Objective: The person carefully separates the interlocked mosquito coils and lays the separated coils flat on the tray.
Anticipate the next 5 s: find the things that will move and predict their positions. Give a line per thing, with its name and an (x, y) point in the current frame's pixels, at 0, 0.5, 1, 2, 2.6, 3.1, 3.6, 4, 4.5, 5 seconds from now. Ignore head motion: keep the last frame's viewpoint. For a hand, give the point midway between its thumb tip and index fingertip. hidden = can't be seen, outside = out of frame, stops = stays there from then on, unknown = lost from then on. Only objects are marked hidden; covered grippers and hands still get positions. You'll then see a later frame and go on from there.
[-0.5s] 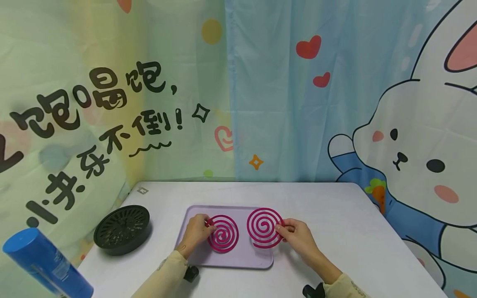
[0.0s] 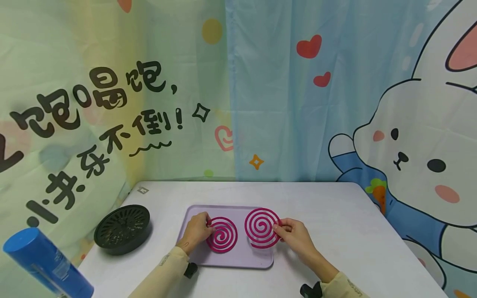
magenta spiral mosquito coil: (221, 235) (220, 235) (220, 236) (217, 234) (208, 231) (204, 231) stops
magenta spiral mosquito coil: (262, 228) (262, 229) (261, 230) (257, 231) (256, 232) (255, 233) (251, 235) (251, 237) (248, 235) (243, 235)
left hand: (219, 225) (218, 225) (217, 225) (232, 236) (223, 231) (228, 226) (246, 232) (247, 235) (246, 234) (242, 234)
right hand: (279, 224) (278, 225) (277, 226) (273, 226) (272, 227) (271, 227) (267, 229) stops

